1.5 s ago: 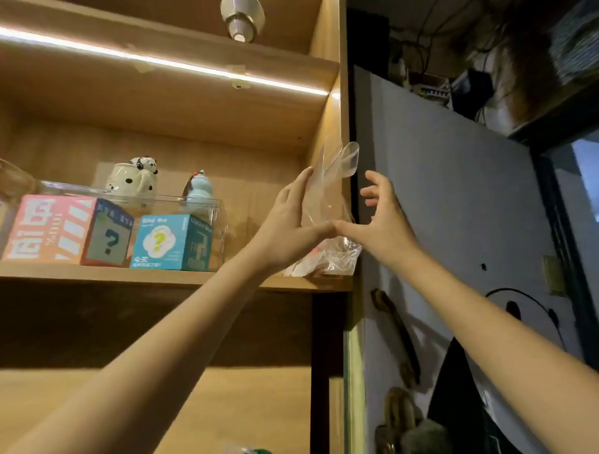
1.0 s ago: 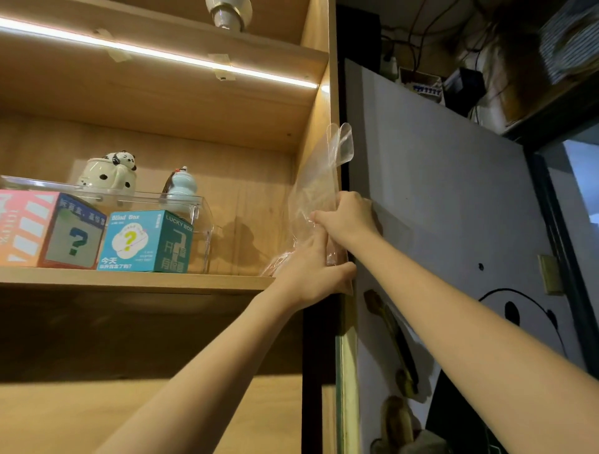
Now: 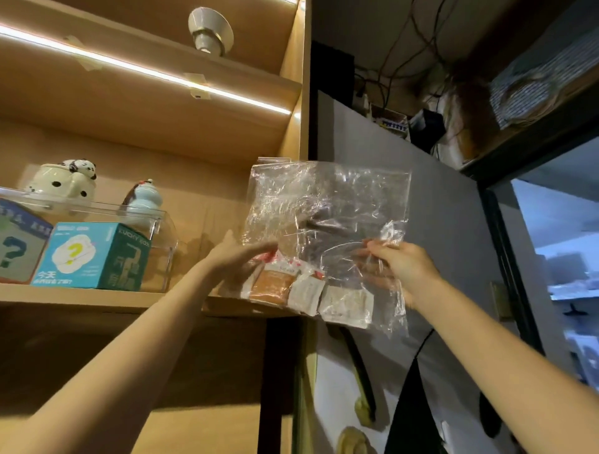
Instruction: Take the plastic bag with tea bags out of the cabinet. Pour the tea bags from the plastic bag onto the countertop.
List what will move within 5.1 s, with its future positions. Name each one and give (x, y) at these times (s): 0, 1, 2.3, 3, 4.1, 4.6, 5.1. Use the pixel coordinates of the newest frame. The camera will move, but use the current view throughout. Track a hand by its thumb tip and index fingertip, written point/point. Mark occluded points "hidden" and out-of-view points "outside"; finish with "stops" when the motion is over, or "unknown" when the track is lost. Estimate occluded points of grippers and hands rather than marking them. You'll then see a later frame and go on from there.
clear plastic bag: (326, 242) (315, 279) hidden hidden hidden hidden hidden
clear plastic bag of red tea bags: (285, 243) (266, 438) hidden hidden hidden hidden hidden
bunch of white and brown tea bags: (307, 295) (292, 381) hidden hidden hidden hidden hidden
left hand: (276, 244)/(237, 232) (230, 278)/(239, 266) unknown
right hand: (366, 247)/(361, 246) (387, 282)/(376, 283) unknown

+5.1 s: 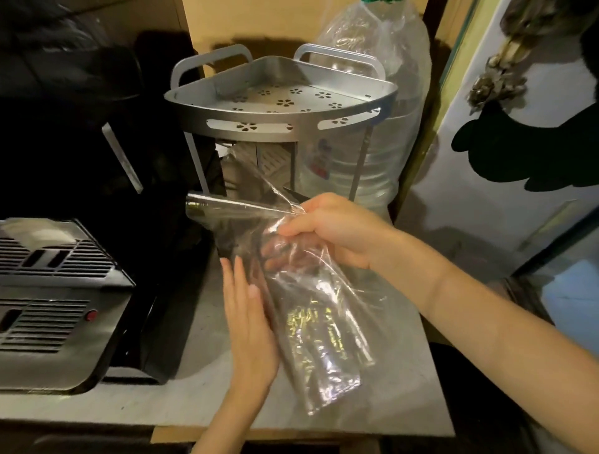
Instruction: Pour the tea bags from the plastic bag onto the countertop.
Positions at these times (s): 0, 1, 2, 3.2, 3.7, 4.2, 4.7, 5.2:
clear plastic bag: (299, 295) (328, 345) (339, 345) (330, 328) (338, 339) (365, 335) (354, 329) (344, 329)
clear plastic bag of red tea bags: (313, 308) (291, 320) (284, 335) stops
bunch of white and brown tea bags: (310, 334) (272, 306) (275, 318) (275, 318) (275, 318) (275, 318) (275, 318) (279, 314)
left hand: (257, 287)/(237, 254) (336, 328)/(324, 306) (346, 297)/(330, 266) (372, 356)/(364, 313) (369, 362)/(361, 320) (372, 367)/(364, 323) (357, 339)/(354, 305) (287, 364)/(249, 335)
right hand: (282, 236)/(277, 242) (372, 333)/(377, 329) (350, 268)/(348, 263) (391, 277)/(420, 262) (381, 338)/(385, 326) (450, 321)/(450, 311) (424, 290)/(425, 255) (287, 319)/(281, 260)

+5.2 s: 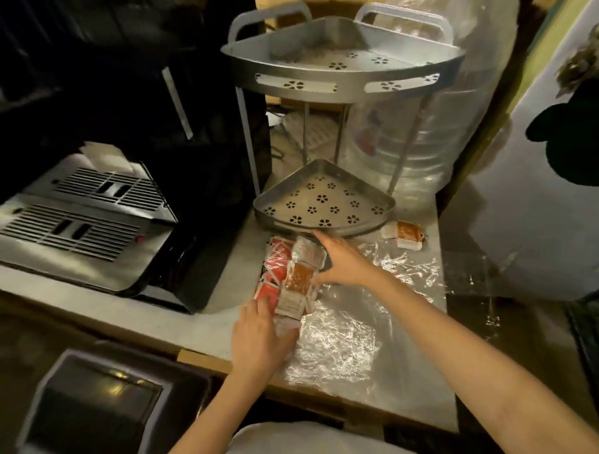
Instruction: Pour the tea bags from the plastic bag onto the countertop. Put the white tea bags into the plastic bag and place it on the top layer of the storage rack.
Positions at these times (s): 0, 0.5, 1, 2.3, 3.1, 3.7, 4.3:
clear plastic bag: (360, 304) (353, 316) (339, 305) outside outside outside outside
bunch of white and brown tea bags: (300, 279) (310, 284) (331, 258) outside outside outside outside
left hand: (299, 324)/(269, 291) (295, 315)/(285, 296) (308, 261)/(314, 259) outside outside outside outside
right hand: (306, 284)/(311, 228) (319, 289)/(321, 258) (348, 257)/(349, 244) outside outside outside outside

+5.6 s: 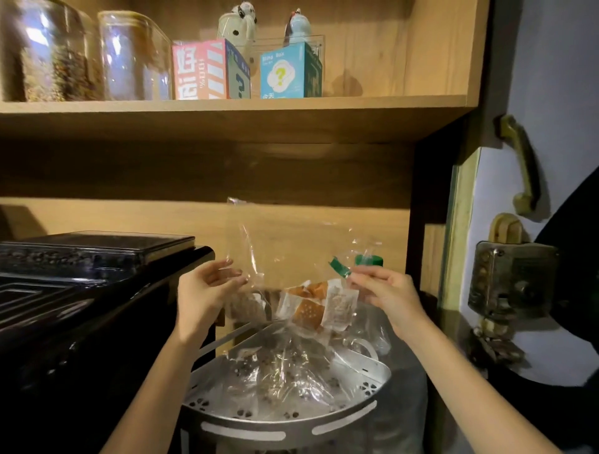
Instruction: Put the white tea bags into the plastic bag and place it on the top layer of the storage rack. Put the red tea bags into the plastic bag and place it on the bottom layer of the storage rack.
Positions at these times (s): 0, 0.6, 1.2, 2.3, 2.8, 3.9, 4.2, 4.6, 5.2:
clear plastic bag: (301, 304) (304, 267) (294, 280) (300, 223) (322, 244) outside outside outside outside
bunch of white and brown tea bags: (314, 306) (330, 337) (313, 341) (289, 385) stops
left hand: (247, 282)/(233, 260) (233, 236)/(237, 236) (229, 239)/(228, 230) (235, 210)/(233, 207) (242, 216)/(251, 216) outside/(280, 441) outside outside outside
right hand: (351, 279)/(349, 271) (367, 244)/(369, 236) (343, 311)/(340, 305) (376, 221)/(376, 221) (405, 227)/(404, 227) outside outside outside outside

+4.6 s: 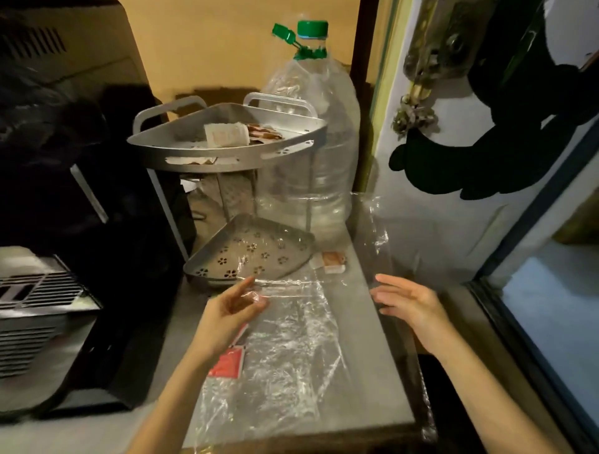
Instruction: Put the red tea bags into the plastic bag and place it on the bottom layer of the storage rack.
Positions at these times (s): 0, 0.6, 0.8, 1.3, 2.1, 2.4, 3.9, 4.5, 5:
clear plastic bag: (318, 304) (297, 289) (281, 276) (261, 310) (207, 352) (210, 356) (203, 355) stops
clear plastic bag of red tea bags: (257, 356) (257, 356) (257, 356) (257, 356) (257, 356) (257, 356) (288, 295) (277, 328) (272, 334)
left hand: (266, 307)/(257, 275) (264, 282)/(262, 277) (262, 244)/(219, 193) (235, 304)/(229, 298) (242, 325)/(226, 299) (239, 328)/(221, 302) (240, 300)/(248, 319) (257, 319)/(233, 299) (291, 302)/(280, 279)
right hand: (378, 297)/(375, 278) (331, 288)/(321, 265) (316, 261)/(307, 262) (287, 286)/(281, 283) (246, 342)/(240, 338) (284, 322)/(281, 312) (291, 238)/(288, 246) (342, 314)/(338, 323) (335, 304)/(336, 265)

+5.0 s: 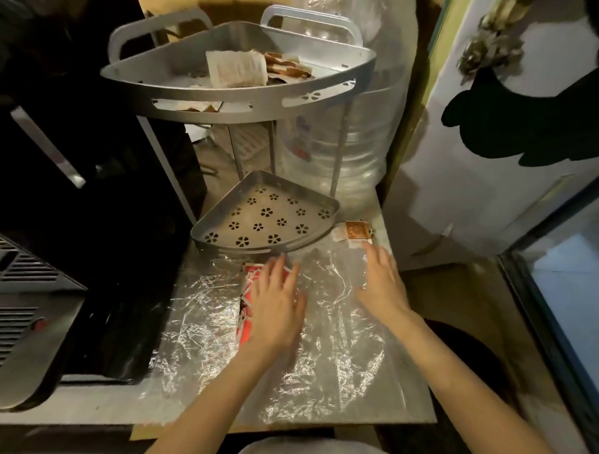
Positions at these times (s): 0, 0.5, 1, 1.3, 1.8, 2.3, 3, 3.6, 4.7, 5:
clear plastic bag of red tea bags: (285, 318) (289, 313) (289, 315) (290, 315) (295, 314) (295, 319) (294, 323) (314, 321) (287, 311) (289, 308)
left hand: (309, 284)/(297, 255) (341, 290)/(323, 258) (343, 294)/(323, 260) (342, 293)/(329, 261) (332, 287)/(335, 263) (345, 321)/(349, 312) (348, 362)/(340, 323) (351, 372)/(347, 329) (261, 332)/(231, 320) (265, 331)/(241, 322)
right hand: (358, 285)/(363, 241) (340, 257)/(332, 239) (343, 258)/(340, 255) (358, 260)/(355, 260) (405, 256)/(400, 254) (402, 263)/(400, 261) (357, 325)/(357, 330) (451, 328)/(446, 330) (266, 306)/(273, 272) (266, 307)/(273, 257)

